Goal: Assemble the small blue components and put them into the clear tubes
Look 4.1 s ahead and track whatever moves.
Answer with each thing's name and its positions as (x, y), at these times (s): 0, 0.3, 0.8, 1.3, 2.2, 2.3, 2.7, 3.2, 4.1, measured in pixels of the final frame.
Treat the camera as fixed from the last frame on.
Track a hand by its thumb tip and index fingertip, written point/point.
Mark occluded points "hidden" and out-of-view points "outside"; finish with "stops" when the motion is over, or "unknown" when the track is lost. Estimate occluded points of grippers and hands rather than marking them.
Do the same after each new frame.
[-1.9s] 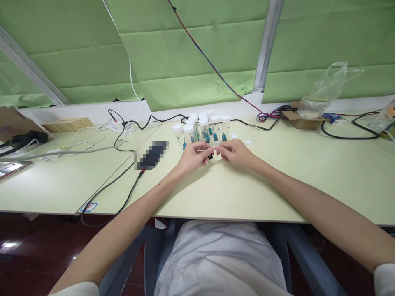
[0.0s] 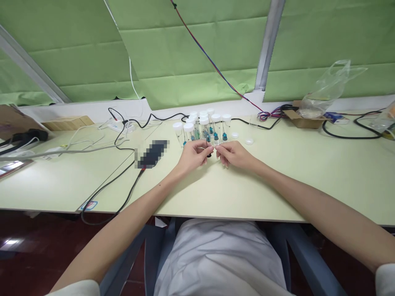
left hand: (217, 147)/(212, 154) (217, 146)/(213, 153) (217, 145)/(212, 151) (217, 144)/(213, 149) (214, 141)/(210, 147) (215, 144)/(212, 145) (216, 144)/(215, 143) (214, 141)/(213, 154) (214, 140)/(211, 153)
right hand: (214, 147)/(220, 160) (215, 146)/(217, 156) (217, 143)/(218, 152) (219, 140)/(221, 150) (228, 134)/(229, 142) (224, 137)/(226, 146) (216, 145)/(218, 153) (213, 150)/(216, 159) (249, 123)/(266, 110)

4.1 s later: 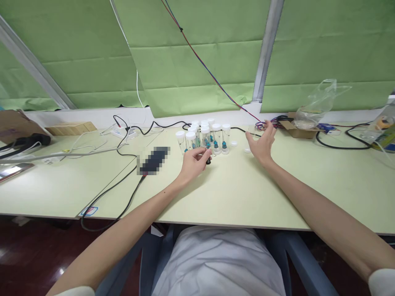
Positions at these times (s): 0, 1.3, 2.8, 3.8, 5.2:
small dark component with thin wire leads: (209, 160) (201, 154) (202, 148) (212, 151) (220, 154)
clear plastic tube: (249, 140) (220, 149) (218, 152) stops
left hand: (215, 148)/(211, 161) (205, 141)/(204, 149) (204, 140)/(196, 144) (211, 146)/(208, 151) (209, 149)/(210, 148)
right hand: (248, 132)/(264, 120) (218, 154)/(217, 145) (216, 158)/(213, 148) (215, 159)/(211, 148) (218, 157)/(214, 148)

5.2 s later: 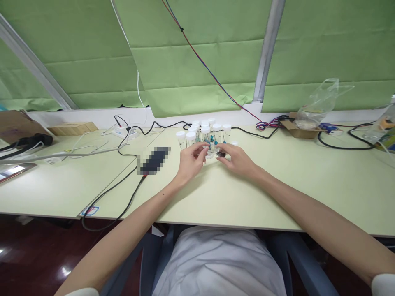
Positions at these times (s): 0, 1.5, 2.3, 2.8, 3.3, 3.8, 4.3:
left hand: (209, 149)/(210, 148) (211, 155)/(211, 160) (212, 146)/(211, 149) (209, 145)/(213, 151) (212, 148)/(216, 154) (213, 150)/(216, 152) (214, 155)/(215, 159)

